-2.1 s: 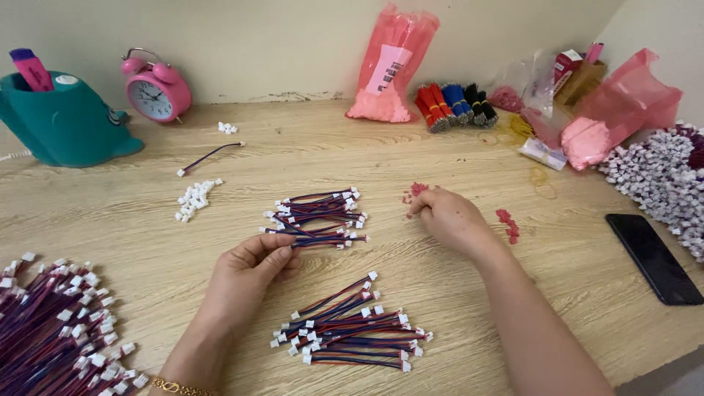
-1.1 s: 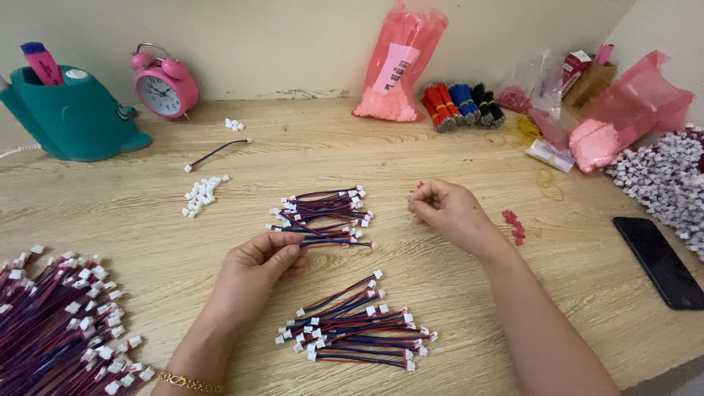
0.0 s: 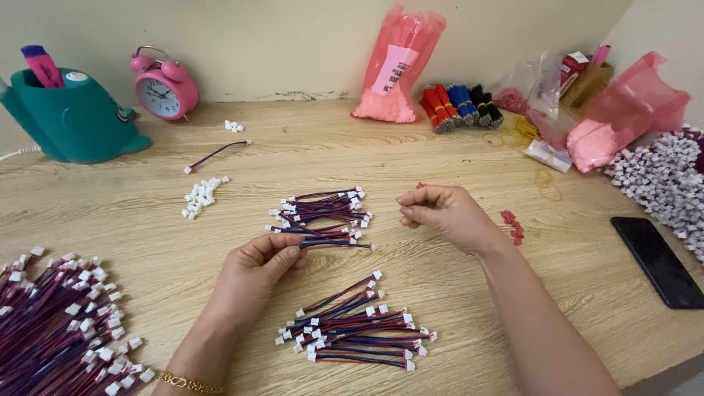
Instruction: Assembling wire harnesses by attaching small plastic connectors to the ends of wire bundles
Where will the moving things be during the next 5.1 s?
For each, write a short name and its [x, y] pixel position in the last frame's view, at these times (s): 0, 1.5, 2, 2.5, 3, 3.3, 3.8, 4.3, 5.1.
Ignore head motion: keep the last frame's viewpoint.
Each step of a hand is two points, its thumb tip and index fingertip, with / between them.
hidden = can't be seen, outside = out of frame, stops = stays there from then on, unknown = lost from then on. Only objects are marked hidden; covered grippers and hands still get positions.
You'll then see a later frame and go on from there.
red and blue wire harness with white connectors: [322, 245] [326, 245] [327, 240] [301, 238] [287, 234] [289, 232] [305, 241] stops
tiny red plastic connector clip: [399, 204] hidden [367, 219] hidden hidden hidden hidden hidden hidden
left hand: [297, 249]/[303, 243] [297, 249]/[303, 239] [295, 244]/[299, 234] [287, 237]/[290, 227] [286, 237]/[281, 221] [287, 238]/[282, 221] [293, 237]/[296, 230] [292, 235]/[296, 234] [292, 238]/[296, 237]
right hand: [405, 212]/[400, 206] [382, 239]/[383, 239] [376, 225]/[371, 223] [303, 234]/[297, 233] [290, 239]/[280, 226] [292, 239]/[280, 228] [295, 232]/[292, 212] [291, 234]/[290, 217] [292, 238]/[287, 223]

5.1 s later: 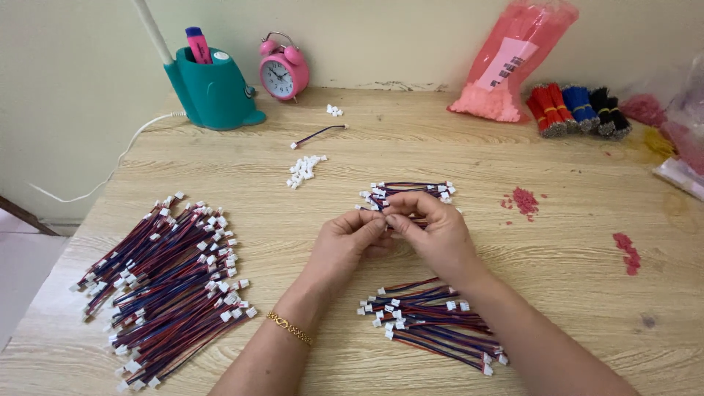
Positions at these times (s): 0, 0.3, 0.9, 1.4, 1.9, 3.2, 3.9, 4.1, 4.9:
red and blue wire harness with white connectors: [393, 229] [394, 232] [404, 241] [396, 225] [409, 224] [411, 228] [386, 223] [385, 222] [411, 229]
right hand: [386, 220]/[383, 206] [390, 224]/[386, 217] [393, 227]/[385, 224] [398, 223]/[392, 216] [393, 223]/[387, 220] [389, 226]/[386, 224] [388, 224]/[381, 225] [388, 225]/[383, 228] [394, 232]/[391, 230]

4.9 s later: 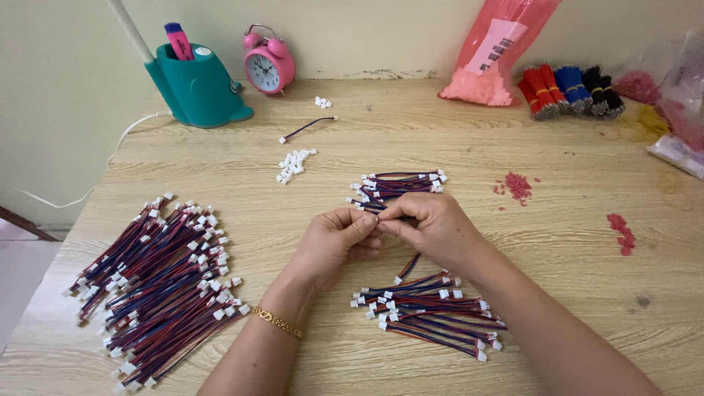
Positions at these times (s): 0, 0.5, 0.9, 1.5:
right hand: [383, 223]/[379, 222] [377, 220]/[374, 217] [377, 215]/[375, 210] [380, 213]/[378, 208]

